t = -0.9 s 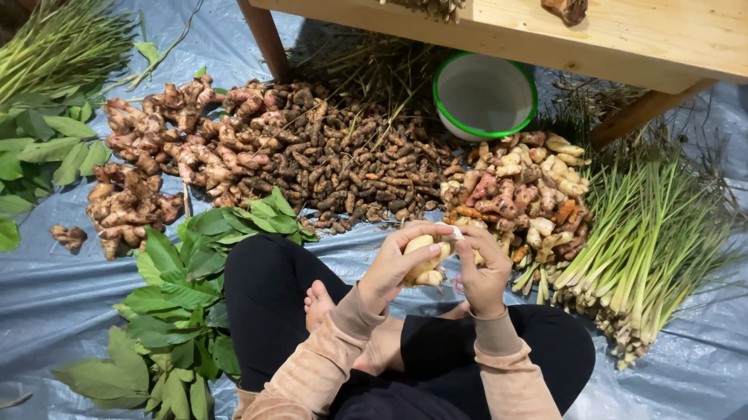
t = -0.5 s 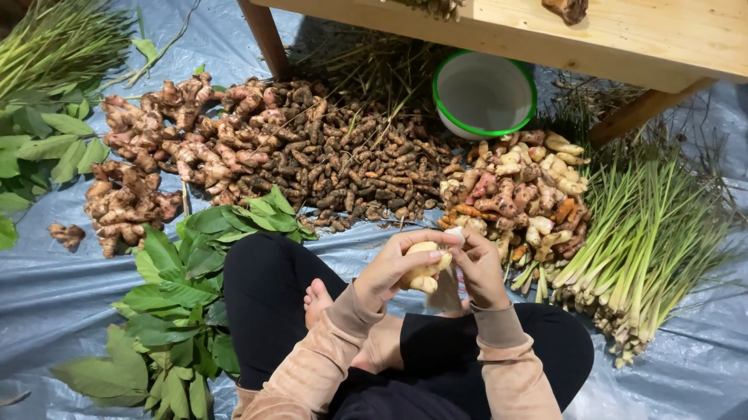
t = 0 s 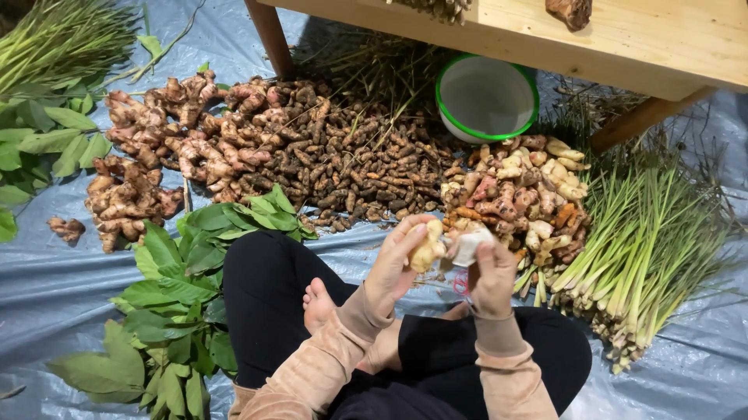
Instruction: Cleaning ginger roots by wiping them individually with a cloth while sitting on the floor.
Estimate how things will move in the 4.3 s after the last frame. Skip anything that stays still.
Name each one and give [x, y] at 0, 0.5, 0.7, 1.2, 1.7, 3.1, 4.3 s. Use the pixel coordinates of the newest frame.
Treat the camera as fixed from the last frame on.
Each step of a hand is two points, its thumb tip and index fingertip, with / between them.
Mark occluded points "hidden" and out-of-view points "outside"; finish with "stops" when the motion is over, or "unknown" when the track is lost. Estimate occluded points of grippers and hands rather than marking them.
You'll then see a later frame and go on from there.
pale yellow ginger root: [427, 246] [412, 250] [401, 239] [410, 240] [409, 249] [428, 247] [423, 235]
small white cloth: [470, 246] [432, 259] [423, 269] [419, 273] [431, 254] [439, 244] [423, 256]
left hand: [426, 226]/[435, 216] [410, 220]/[420, 223] [395, 214]/[410, 218] [401, 215]/[407, 218] [403, 223]/[418, 231] [422, 224]/[442, 217] [410, 222]/[431, 211]
right hand: [484, 242]/[468, 239] [427, 267]/[420, 263] [418, 276]/[413, 271] [416, 277]/[411, 281] [421, 272]/[417, 261] [445, 255]/[433, 244] [436, 262]/[420, 252]

